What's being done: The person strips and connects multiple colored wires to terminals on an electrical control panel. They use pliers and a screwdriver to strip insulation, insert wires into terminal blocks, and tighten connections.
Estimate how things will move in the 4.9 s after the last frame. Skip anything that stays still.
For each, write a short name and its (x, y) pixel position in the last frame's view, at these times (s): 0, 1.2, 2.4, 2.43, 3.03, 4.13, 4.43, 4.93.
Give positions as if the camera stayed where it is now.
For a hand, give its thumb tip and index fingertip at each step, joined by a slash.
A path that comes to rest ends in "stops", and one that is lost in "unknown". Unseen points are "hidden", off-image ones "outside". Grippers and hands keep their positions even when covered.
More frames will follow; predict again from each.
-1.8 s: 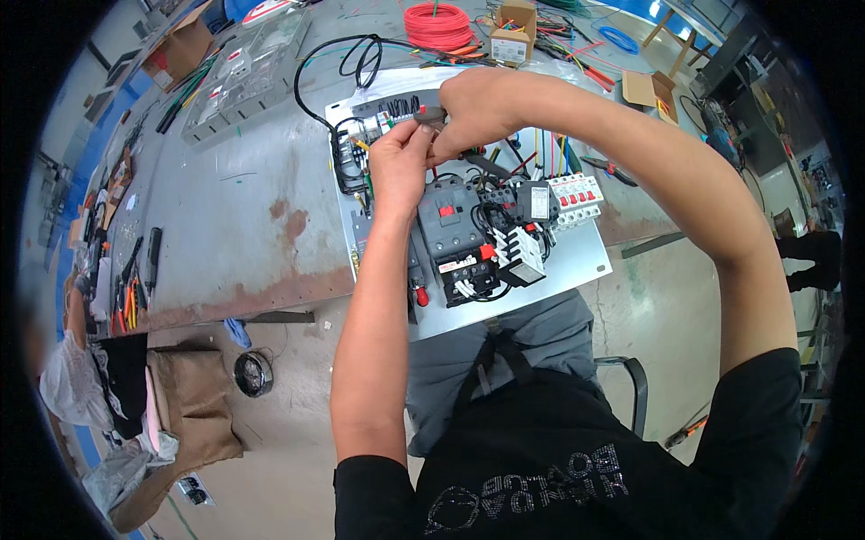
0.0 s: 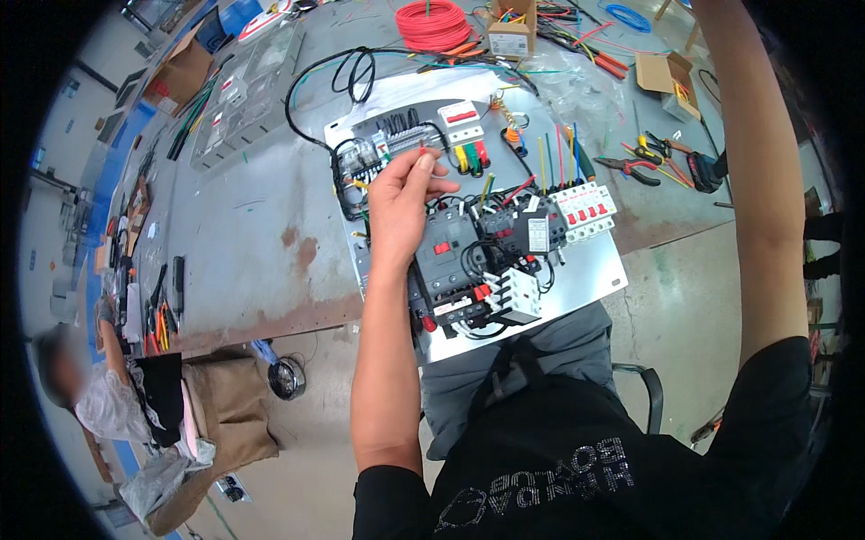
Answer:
black-handled cutting pliers: hidden (616, 95) (640, 119) stops
orange-handled wire stripper: (679, 147) hidden (669, 147) (670, 144) (699, 110) (498, 152) stops
short yellow wire: (487, 189) (462, 175) (460, 170) (461, 171) (469, 169) (464, 157) stops
left hand: (428, 156)/(440, 154) (457, 173)/(458, 176) (457, 169)/(460, 172) (459, 169)/(462, 172) (478, 174)/(478, 184) (473, 170)/(485, 168) (472, 170)/(484, 163) (470, 171)/(482, 162)

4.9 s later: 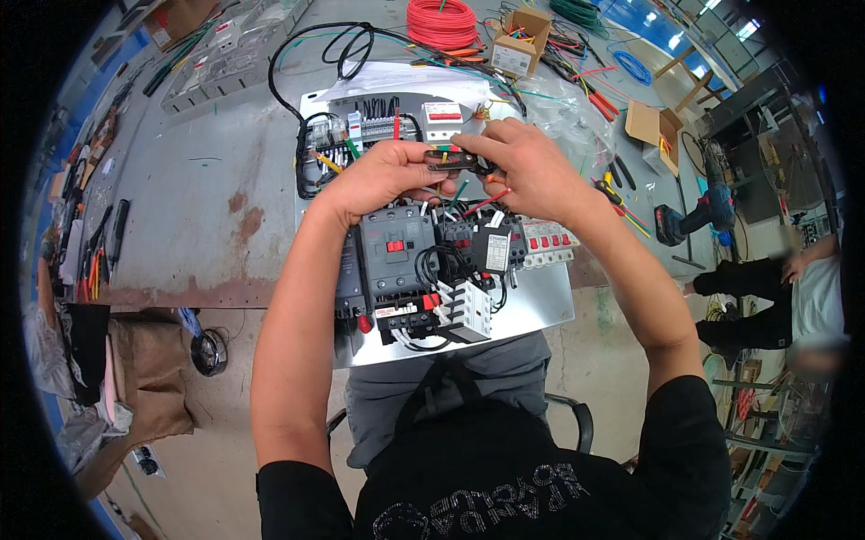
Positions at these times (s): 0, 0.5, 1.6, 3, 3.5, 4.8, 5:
orange-handled wire stripper: (474, 162) (460, 166) (613, 270) (674, 306) (766, 458) (658, 241) (604, 184)
short yellow wire: (443, 159) (432, 161) (416, 179) hidden hidden hidden (436, 174)
left hand: (443, 173)/(456, 166) (433, 174)/(441, 172) (413, 170)/(420, 173) (402, 156)/(408, 155) (403, 157)/(402, 155) (416, 172)/(420, 178) (436, 174)/(442, 183)
right hand: (495, 176)/(463, 142) (484, 181)/(458, 143) (603, 273)/(610, 256) (668, 306)/(677, 293) (777, 451)/(771, 453) (655, 276)/(653, 247) (598, 206)/(590, 165)

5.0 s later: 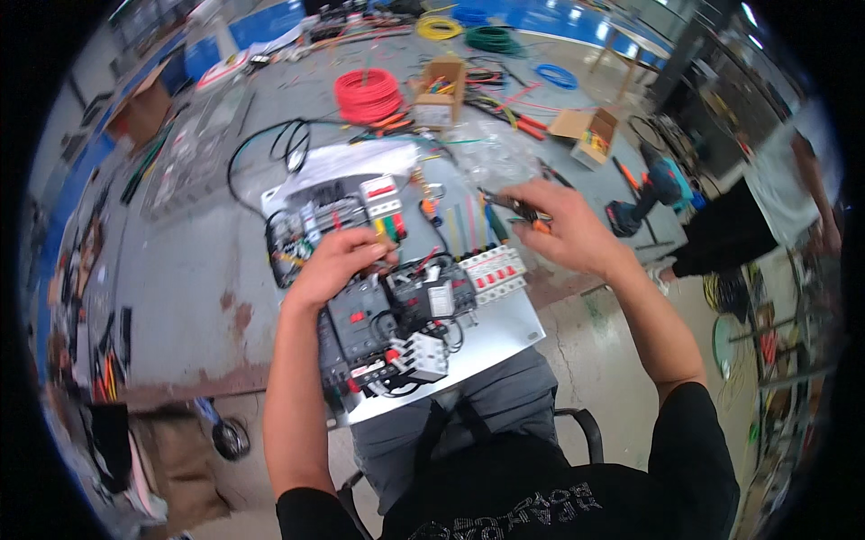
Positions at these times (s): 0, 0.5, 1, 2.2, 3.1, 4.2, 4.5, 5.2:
orange-handled wire stripper: (523, 211) (417, 227) (412, 235) (414, 234) (413, 234) (415, 232) (414, 232) (447, 129)
left hand: (380, 246)/(389, 252) (385, 247)/(397, 245) (384, 247)/(395, 242) (384, 244)/(396, 239) (385, 248)/(395, 238) (386, 244)/(400, 235) (387, 249)/(398, 236) (385, 246)/(394, 246)
right hand: (523, 232)/(506, 199) (436, 234)/(403, 212) (434, 241)/(398, 217) (439, 239)/(392, 214) (434, 240)/(396, 215) (435, 239)/(397, 215) (436, 240)/(400, 217) (436, 155)/(431, 134)

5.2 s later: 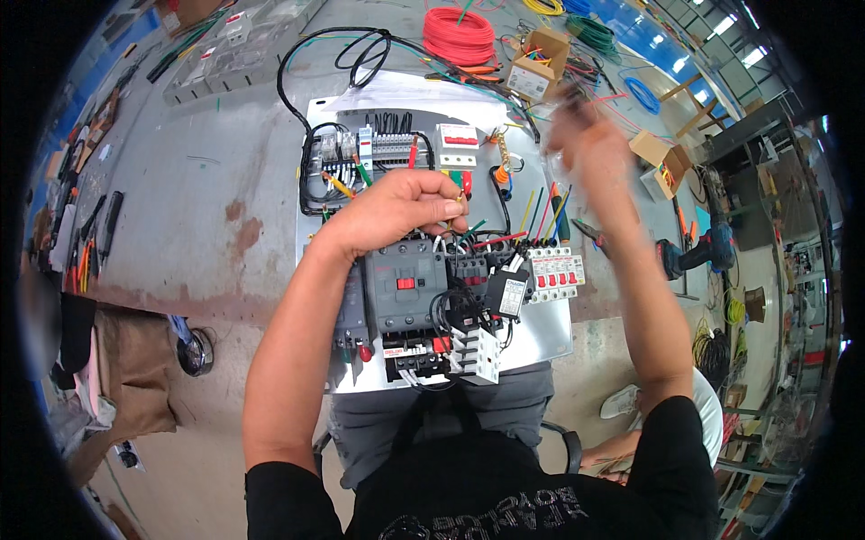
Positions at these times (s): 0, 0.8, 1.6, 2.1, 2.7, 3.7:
orange-handled wire stripper: (570, 108) (514, 209) (494, 212) stops
left hand: (455, 206)/(463, 208) (470, 223)/(469, 225) (465, 215)/(475, 220) stops
right hand: (548, 130)/(549, 105) (530, 215)/(501, 183) (514, 218)/(488, 183) stops

